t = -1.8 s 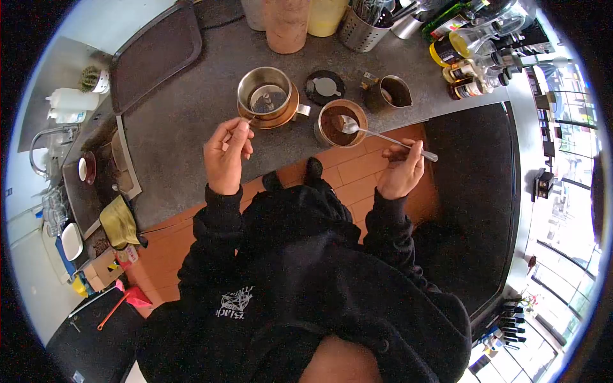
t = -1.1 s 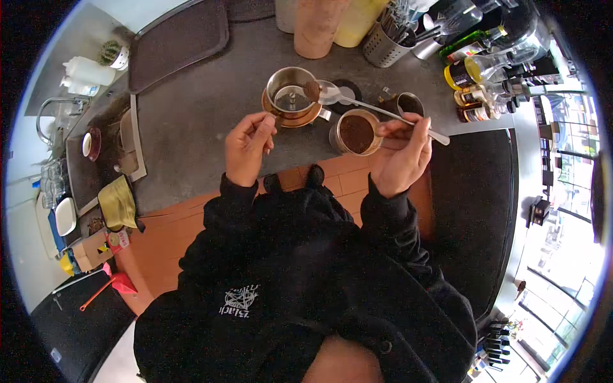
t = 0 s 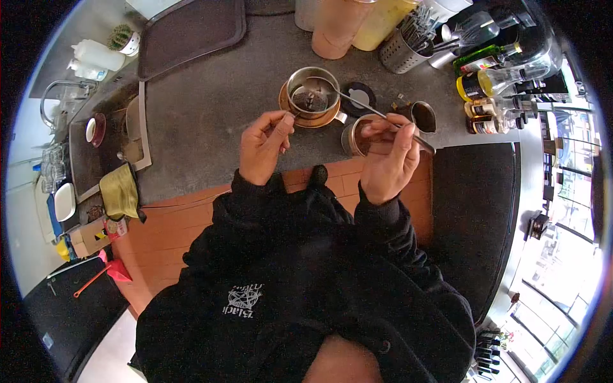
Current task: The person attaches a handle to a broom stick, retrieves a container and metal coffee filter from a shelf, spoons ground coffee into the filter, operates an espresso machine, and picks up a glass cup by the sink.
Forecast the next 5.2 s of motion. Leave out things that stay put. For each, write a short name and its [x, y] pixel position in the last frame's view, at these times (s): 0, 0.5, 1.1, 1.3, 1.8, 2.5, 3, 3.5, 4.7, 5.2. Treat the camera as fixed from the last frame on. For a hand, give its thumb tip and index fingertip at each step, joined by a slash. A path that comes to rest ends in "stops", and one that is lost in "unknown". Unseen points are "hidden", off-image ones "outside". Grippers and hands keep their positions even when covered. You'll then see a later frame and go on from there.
long metal spoon: [370, 109] [424, 149] [402, 156] [402, 157] [409, 156] [417, 125] [370, 93] [366, 89] [429, 148] [396, 156]
right hand: [415, 131]/[391, 117] [462, 175]/[443, 161] [421, 167]/[408, 162] [422, 165]/[408, 161] [439, 168]/[423, 162] [462, 150]/[444, 142] [422, 107]/[400, 100] [418, 105]/[396, 97] [461, 168]/[444, 158] [411, 163]/[401, 161]

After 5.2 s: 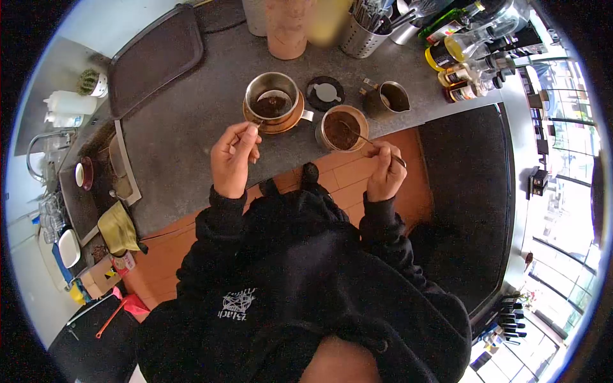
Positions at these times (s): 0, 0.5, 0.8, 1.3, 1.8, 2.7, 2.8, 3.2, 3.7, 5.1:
long metal spoon: [370, 143] [380, 139] [385, 138] [378, 101] [334, 82] [339, 91] [337, 91] [353, 94] [387, 134] [278, 127]
left hand: [252, 130]/[257, 127] [253, 131]/[258, 126] [253, 129]/[258, 126] [255, 130]/[260, 128] [256, 132]/[262, 130] [253, 130]/[259, 128] [253, 131]/[259, 129] [253, 129]/[259, 128] [248, 132]/[251, 126] [240, 145]/[244, 142]
right hand: [386, 146]/[376, 147] [411, 145]/[394, 142] [421, 146]/[404, 143] [429, 117]/[409, 111] [389, 90]/[366, 87] [398, 97]/[374, 94] [398, 99]/[372, 95] [413, 109]/[387, 101] [428, 140]/[408, 138] [320, 120]/[302, 122]

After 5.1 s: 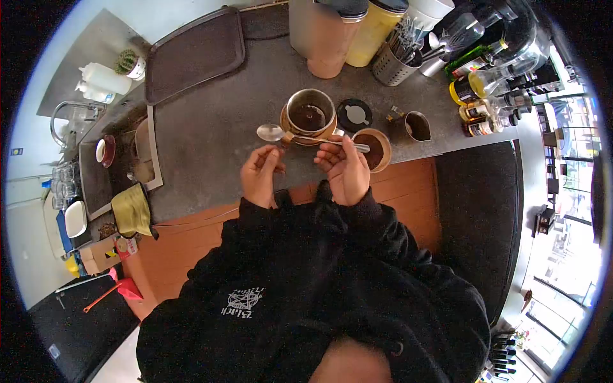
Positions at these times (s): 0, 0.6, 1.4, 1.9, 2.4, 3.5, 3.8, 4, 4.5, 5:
clear jar of ground coffee: [371, 151] [371, 151] [371, 151] [372, 150] [384, 151] [358, 207] [364, 193] [373, 174] [381, 147] [391, 138]
black lid with gray cap: [354, 115] [354, 115] [354, 115] [348, 117] [393, 98] [373, 205] [374, 183] [379, 165] [381, 138] [392, 130]
small metal pitcher: [411, 127] [411, 127] [411, 127] [411, 127] [411, 127] [411, 127] [411, 127] [413, 128] [372, 85] [360, 82]
left hand: [274, 151]/[277, 149] [260, 137]/[269, 138] [349, 185]/[334, 152] [380, 172]/[350, 134] [387, 169]/[368, 134] [352, 227]/[365, 175] [366, 210]/[360, 160] [377, 190]/[362, 148] [386, 160]/[356, 130] [400, 150]/[367, 123]
right hand: [351, 139]/[334, 139] [339, 142]/[335, 139] [375, 110]/[364, 92] [365, 133]/[331, 112] [391, 120]/[381, 77] [373, 219]/[386, 173] [409, 154]/[439, 137] [403, 142]/[432, 121] [370, 104]/[384, 74] [390, 106]/[391, 93]

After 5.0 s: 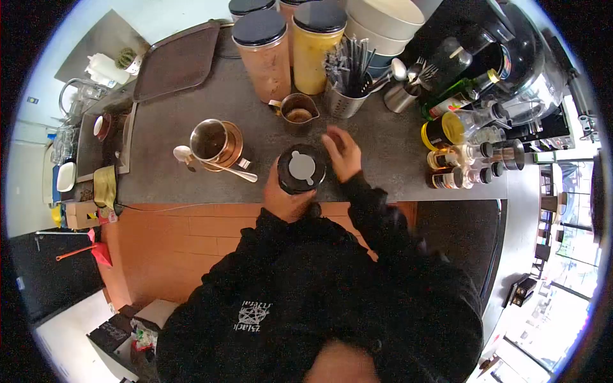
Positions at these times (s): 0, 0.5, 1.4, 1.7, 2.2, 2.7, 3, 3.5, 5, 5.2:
clear jar of ground coffee: [298, 176] [335, 150] [340, 163] [340, 163] [340, 163] hidden hidden hidden hidden hidden
black lid with gray cap: [302, 168] [342, 140] [344, 147] [344, 147] hidden hidden hidden hidden hidden hidden
left hand: [314, 190]/[285, 156] [344, 166]/[320, 128] [333, 235]/[335, 232] [335, 284]/[337, 281] [346, 356]/[347, 354] outside outside outside outside outside
right hand: [321, 141]/[331, 126] [363, 152]/[361, 142] [354, 271]/[355, 270] [340, 313]/[340, 311] [332, 370]/[332, 368] outside outside outside outside outside

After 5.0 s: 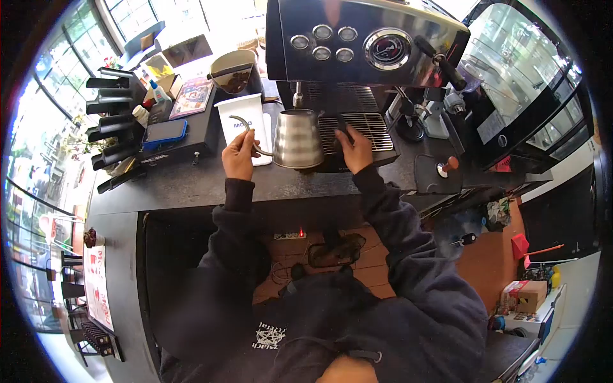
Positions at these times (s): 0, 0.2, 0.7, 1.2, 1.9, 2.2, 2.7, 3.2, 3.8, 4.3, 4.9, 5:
steel gooseneck kettle: [298, 139] [297, 131] [303, 127] stops
left hand: [251, 132]/[255, 130] [252, 123]/[256, 123] [261, 122]/[263, 121] [257, 129]/[250, 124] [302, 45]/[267, 23] [301, 44]/[266, 20] [301, 44]/[264, 19] [301, 46]/[265, 22] [301, 48]/[264, 24] [296, 133]/[279, 115] [369, 233]/[369, 232] [382, 237]/[382, 235]
right hand: [337, 132]/[342, 126] [335, 126]/[341, 121] [339, 122]/[347, 115] [344, 126]/[353, 116] [347, 56]/[351, 38] [346, 55]/[349, 38] [346, 55]/[347, 39] [351, 52]/[349, 38] [351, 53]/[349, 38] [375, 129]/[378, 119] [400, 239]/[397, 236] [410, 243]/[407, 240]

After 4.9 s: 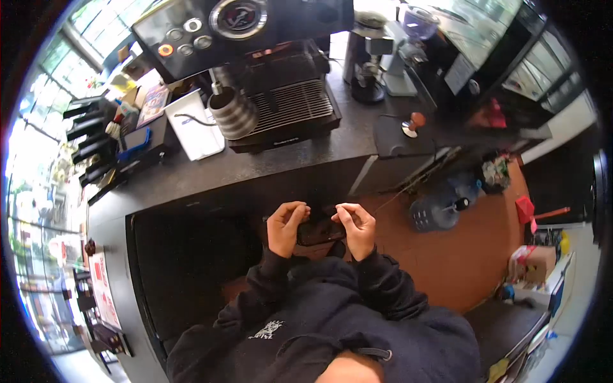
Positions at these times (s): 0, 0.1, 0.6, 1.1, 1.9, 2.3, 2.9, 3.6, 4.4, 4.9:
left hand: [300, 207]/[304, 205] [315, 210]/[319, 207] [330, 265]/[334, 265] unknown
right hand: [340, 210]/[338, 207] [352, 214]/[349, 210] [359, 289]/[356, 284] [386, 330]/[385, 324] [461, 373]/[461, 368] [494, 350]/[493, 346] [530, 319]/[528, 317] [543, 328]/[542, 326] [542, 345]/[540, 347] [541, 355]/[535, 365]

